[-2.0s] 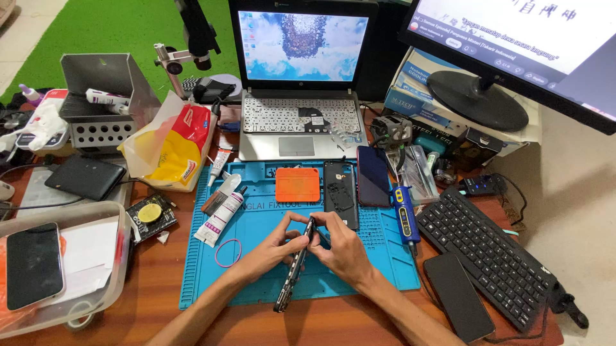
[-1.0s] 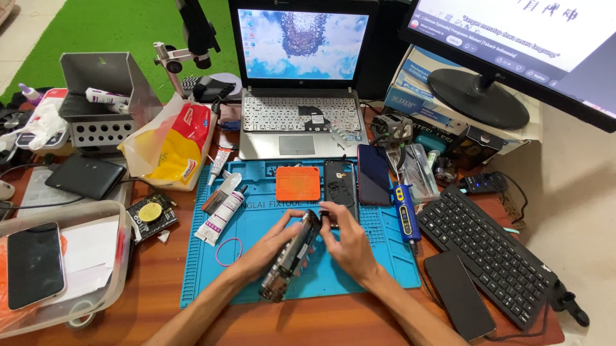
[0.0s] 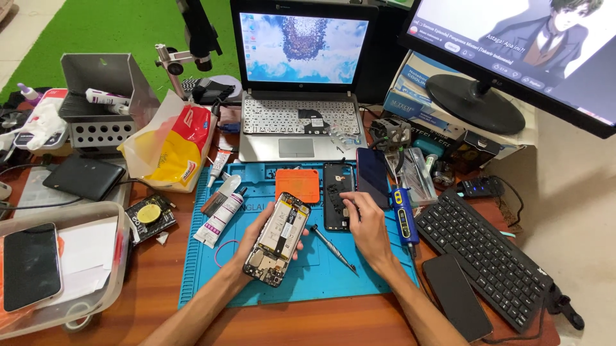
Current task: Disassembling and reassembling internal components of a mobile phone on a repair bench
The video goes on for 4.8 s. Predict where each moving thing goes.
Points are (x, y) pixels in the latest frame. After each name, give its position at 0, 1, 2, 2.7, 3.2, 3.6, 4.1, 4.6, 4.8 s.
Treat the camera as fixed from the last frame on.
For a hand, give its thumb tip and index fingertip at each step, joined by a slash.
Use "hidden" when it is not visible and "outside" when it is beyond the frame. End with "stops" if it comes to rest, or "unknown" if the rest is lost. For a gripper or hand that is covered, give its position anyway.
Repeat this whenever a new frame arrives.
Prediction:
black plastic motherboard cover: (336, 198) (336, 198) (336, 198) (341, 202) (348, 200) (341, 175) stops
right hand: (348, 201)/(339, 195) (344, 200)/(355, 191) (333, 212)/(351, 211) (339, 218)/(347, 193) (334, 213)/(358, 197) (326, 186)/(355, 177) (338, 190)/(337, 179) stops

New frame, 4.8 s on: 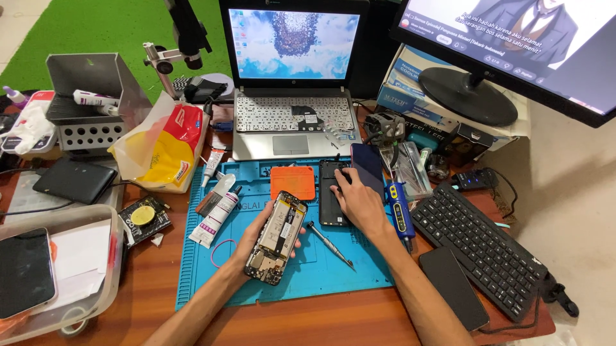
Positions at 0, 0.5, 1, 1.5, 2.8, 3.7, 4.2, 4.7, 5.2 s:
right hand: (333, 188)/(335, 175) (332, 186)/(336, 175) (336, 189)/(336, 186) (340, 191)/(339, 183) (339, 204)/(335, 193) (327, 213)/(325, 212) (323, 200)/(321, 201) (319, 198)/(318, 197) (334, 192)/(345, 182)

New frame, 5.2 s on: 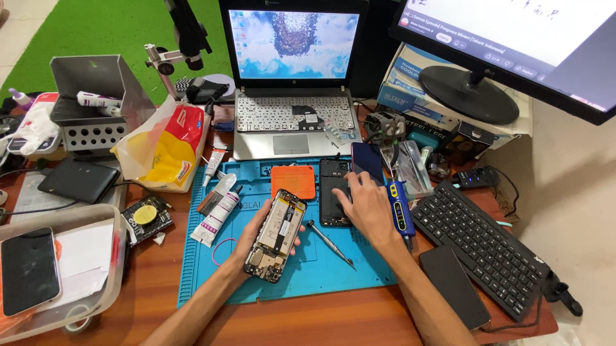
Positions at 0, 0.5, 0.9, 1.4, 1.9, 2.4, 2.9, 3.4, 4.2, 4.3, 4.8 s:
opened phone chassis with battery: (275, 235) (275, 235) (275, 235) (276, 234) (276, 234) (276, 234) (276, 234) (273, 231) (261, 221) (264, 224) (279, 231)
black phone back cover: (335, 193) (335, 193) (335, 193) (335, 191) (335, 191) (332, 186) (327, 172) stops
black plastic motherboard cover: (334, 168) (334, 168) (334, 168) (333, 167) (332, 168) (327, 164) (319, 151) stops
phone motherboard: (265, 263) (265, 263) (264, 263) (265, 263) (265, 263) (266, 263) (266, 262) (264, 260) (257, 250) (259, 253) (275, 260)
left hand: (268, 201)/(298, 211) (268, 201)/(296, 206) (269, 202)/(296, 206) (270, 201)/(298, 207) (270, 202)/(298, 207) (270, 202)/(295, 205) (270, 202)/(295, 204) (265, 198)/(294, 201) (253, 196)/(263, 186) (257, 198)/(264, 187) (285, 207)/(283, 191)
right hand: (335, 190)/(346, 181) (343, 186)/(342, 178) (331, 191)/(342, 181) (316, 209)/(337, 180) (321, 210)/(335, 180) (325, 208)/(336, 175) (323, 193)/(333, 166) (343, 184)/(335, 171) (316, 193)/(328, 167) (314, 193)/(327, 168) (309, 196)/(313, 178)

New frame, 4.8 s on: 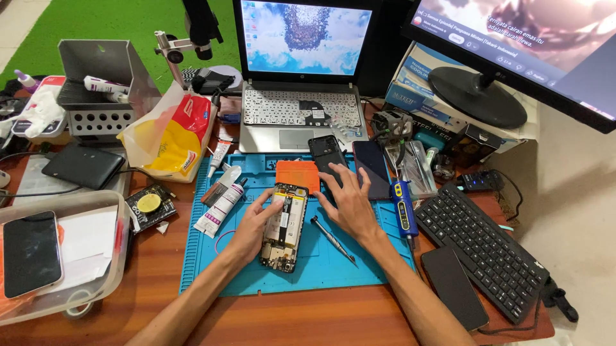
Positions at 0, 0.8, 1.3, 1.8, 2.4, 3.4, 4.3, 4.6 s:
opened phone chassis with battery: (284, 227) (282, 209) (275, 197) (300, 201) (284, 225) (281, 225) (279, 220) (289, 221)
phone motherboard: (279, 256) (289, 236) (303, 211) (327, 186) (294, 196) (292, 195) (292, 194) (297, 194)
left hand: (292, 204)/(289, 187) (274, 200)/(270, 183) (266, 196)/(261, 177) (269, 192)/(289, 193) (274, 196)/(310, 208) (275, 203)/(295, 193) (289, 213)/(293, 183) (302, 228)/(298, 188)
right hand: (315, 194)/(319, 175) (310, 203)/(304, 191) (297, 217)/(303, 176) (328, 183)/(339, 164) (303, 206)/(306, 187) (304, 206)/(305, 191) (312, 196)/(299, 185) (315, 195)/(301, 188)

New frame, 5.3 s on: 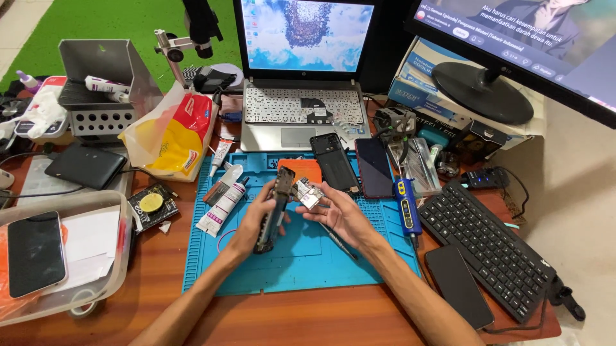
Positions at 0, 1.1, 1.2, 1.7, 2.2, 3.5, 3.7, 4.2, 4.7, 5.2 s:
left hand: (271, 204)/(282, 183) (276, 201)/(269, 176) (278, 203)/(278, 179) (277, 205)/(282, 186) (296, 202)/(308, 181) (297, 190)/(300, 188) (296, 190)/(300, 188) (303, 195)/(308, 189) stops
right hand: (324, 184)/(305, 183) (319, 193)/(316, 183) (318, 194)/(314, 184) (317, 194)/(311, 183) (314, 193)/(310, 180) (319, 192)/(313, 179) (319, 192)/(313, 179) (317, 193)/(315, 189) stops

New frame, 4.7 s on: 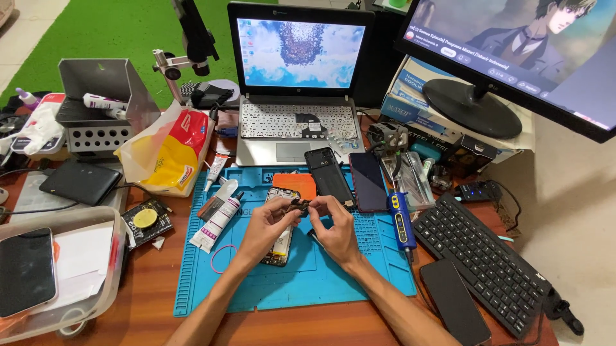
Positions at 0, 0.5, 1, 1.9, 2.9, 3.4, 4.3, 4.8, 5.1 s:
left hand: (299, 211)/(304, 205) (296, 212)/(303, 207) (299, 213)/(305, 207) (285, 202)/(290, 199) (286, 205)/(291, 202) (287, 206)/(292, 203) (293, 209)/(301, 198) (293, 208)/(304, 196) (297, 216)/(298, 188)
right hand: (311, 208)/(309, 207) (307, 208)/(307, 207) (309, 210)/(311, 212) (306, 220)/(306, 221) (343, 192)/(341, 190) (337, 194)/(335, 193) (310, 210)/(307, 199) (317, 207)/(313, 201) (315, 207)/(307, 198)

